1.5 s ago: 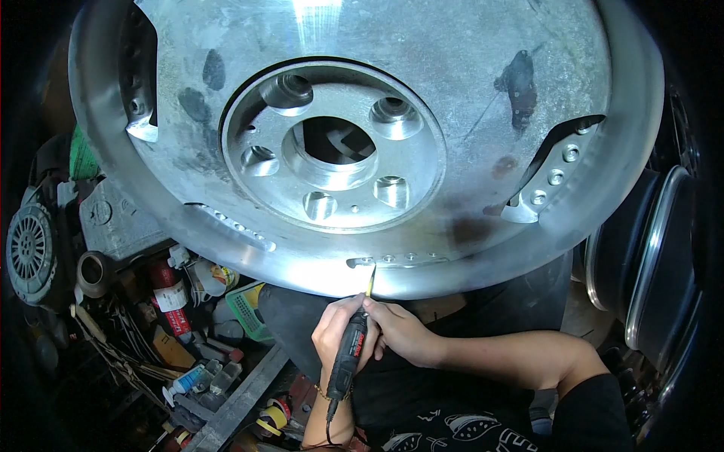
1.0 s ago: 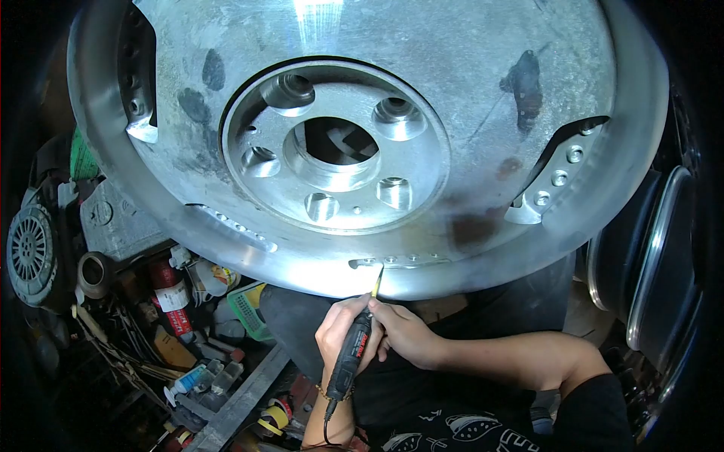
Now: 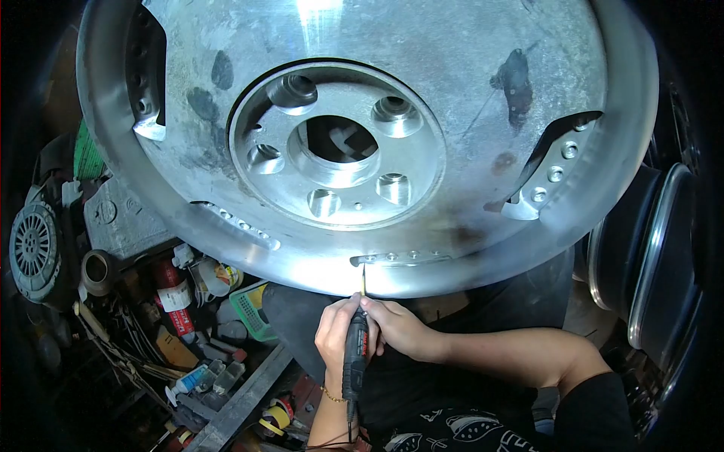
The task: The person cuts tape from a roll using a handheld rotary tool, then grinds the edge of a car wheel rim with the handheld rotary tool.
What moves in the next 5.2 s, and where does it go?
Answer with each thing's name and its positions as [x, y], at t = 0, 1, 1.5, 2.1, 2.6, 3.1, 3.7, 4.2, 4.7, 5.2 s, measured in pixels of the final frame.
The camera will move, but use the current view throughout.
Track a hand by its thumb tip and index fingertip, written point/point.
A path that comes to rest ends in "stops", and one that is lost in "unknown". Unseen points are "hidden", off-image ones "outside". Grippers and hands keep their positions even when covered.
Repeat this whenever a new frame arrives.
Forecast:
right hand: [364, 297]/[356, 323] [363, 301]/[367, 310] [353, 368]/[361, 302] [348, 369]/[362, 294] [350, 368]/[362, 295] [349, 369]/[361, 298] stops

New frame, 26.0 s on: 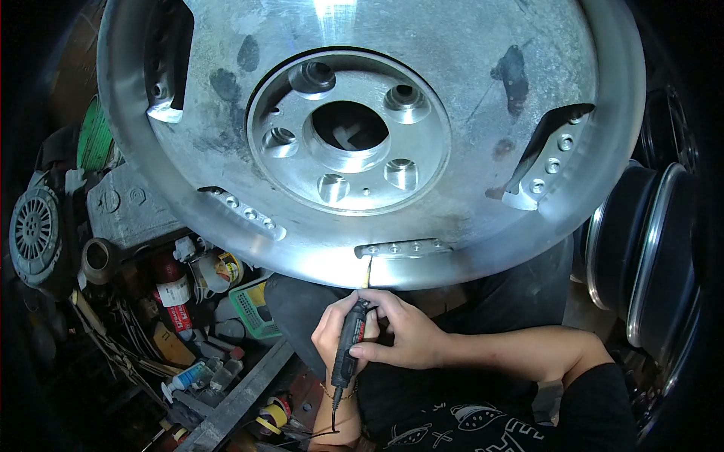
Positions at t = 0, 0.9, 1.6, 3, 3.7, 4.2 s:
black handheld rotary tool: [348, 344] [352, 344] [354, 344] [345, 334] [345, 342] [413, 358]
left hand: [373, 312]/[355, 297] [373, 311]/[352, 297] [375, 314]/[354, 297] [368, 305]/[350, 292] [371, 306]/[349, 294] [423, 344]/[414, 311]
right hand: [355, 355]/[363, 296] [354, 359]/[361, 288] [355, 358]/[363, 287] [345, 352]/[355, 279] [349, 358]/[349, 281] [409, 380]/[418, 295]

